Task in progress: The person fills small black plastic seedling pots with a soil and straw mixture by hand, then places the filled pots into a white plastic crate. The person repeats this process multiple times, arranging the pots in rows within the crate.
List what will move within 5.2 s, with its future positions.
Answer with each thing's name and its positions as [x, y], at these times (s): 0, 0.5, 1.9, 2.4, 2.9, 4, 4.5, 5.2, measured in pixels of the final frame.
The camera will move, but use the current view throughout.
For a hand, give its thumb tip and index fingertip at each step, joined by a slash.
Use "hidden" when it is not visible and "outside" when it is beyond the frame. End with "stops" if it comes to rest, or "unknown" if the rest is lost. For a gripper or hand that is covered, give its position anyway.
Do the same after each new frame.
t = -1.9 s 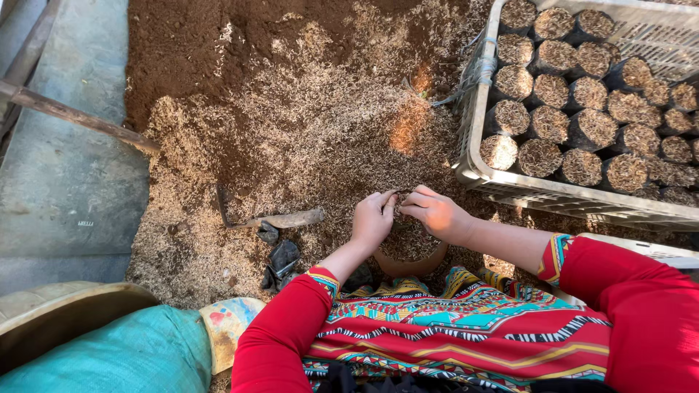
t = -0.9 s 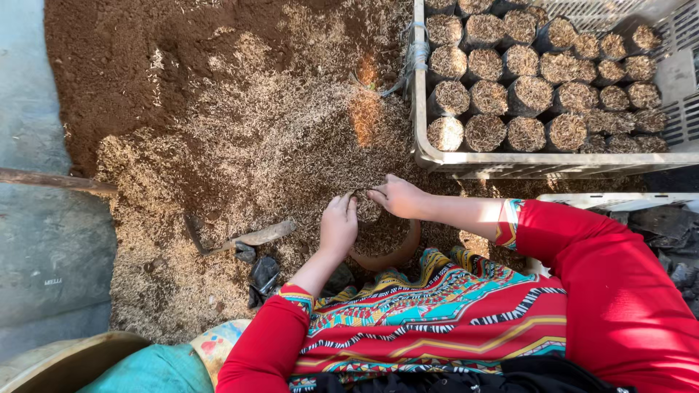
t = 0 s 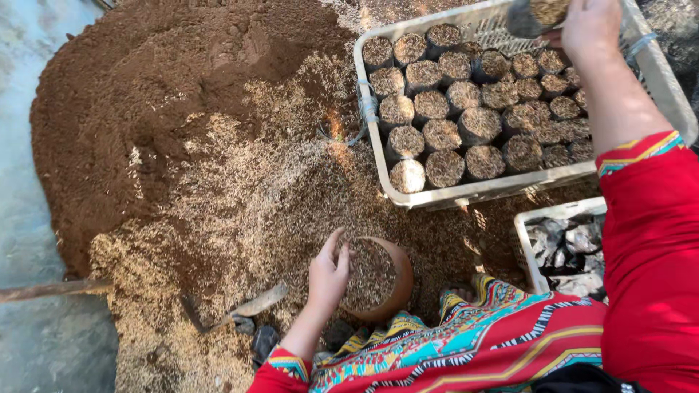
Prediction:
black seedling pot filled with soil mix: [535, 15] [508, 52] [510, 59] [500, 63] hidden hidden hidden [498, 47]
left hand: [347, 250]/[342, 233] [345, 253]/[348, 242] [344, 257]/[348, 248] [345, 260]/[349, 252] [344, 261]/[350, 252] [348, 262]/[353, 252] [348, 260]/[353, 251] [334, 268]/[337, 255]
right hand: outside/[568, 5] [529, 38]/[539, 46] [524, 51]/[527, 54] [525, 50]/[528, 51] unknown

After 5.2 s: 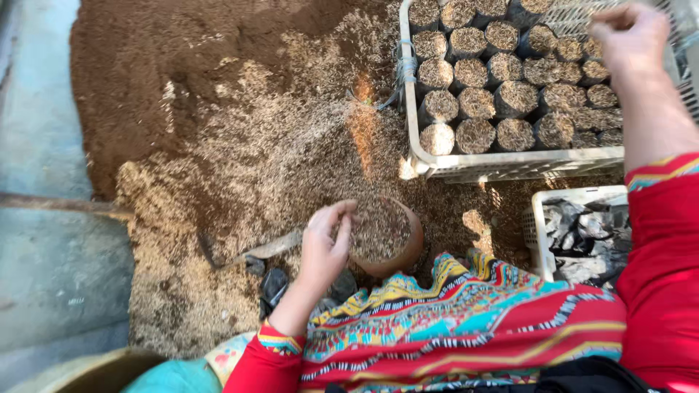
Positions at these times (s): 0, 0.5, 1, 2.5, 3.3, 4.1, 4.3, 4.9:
soft black plastic seedling pot: [274, 284] [274, 284] [274, 284] [286, 244] [297, 267] [300, 244] [298, 244] [299, 233]
left hand: [349, 215]/[354, 205] [278, 381]/[298, 354] [268, 385]/[259, 366] [272, 242]/[267, 248] [290, 241]/[295, 232] [280, 226]/[287, 228] [275, 230]/[266, 231] [300, 223]/[288, 222]

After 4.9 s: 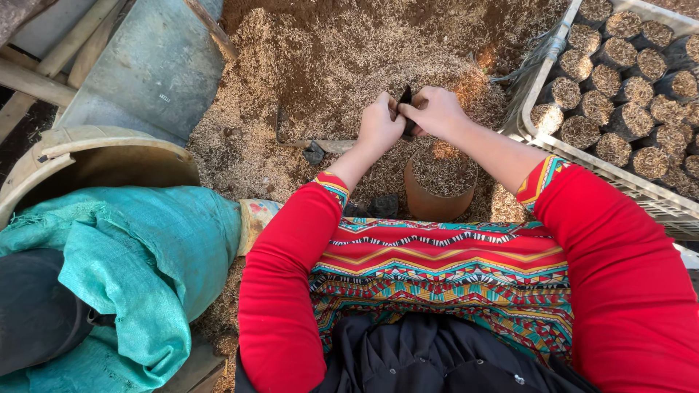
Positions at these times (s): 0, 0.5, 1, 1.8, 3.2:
soft black plastic seedling pot: [406, 111] [392, 117] [367, 129] [382, 114] [395, 124]
left hand: [401, 114]/[393, 109] [375, 121]/[374, 108] [350, 125]/[345, 116] [364, 113]/[372, 113] [388, 126]/[385, 116]
right hand: [406, 111]/[415, 110] [405, 99]/[409, 99] [385, 199]/[372, 199] [401, 143]/[393, 134] [421, 130]/[413, 127]

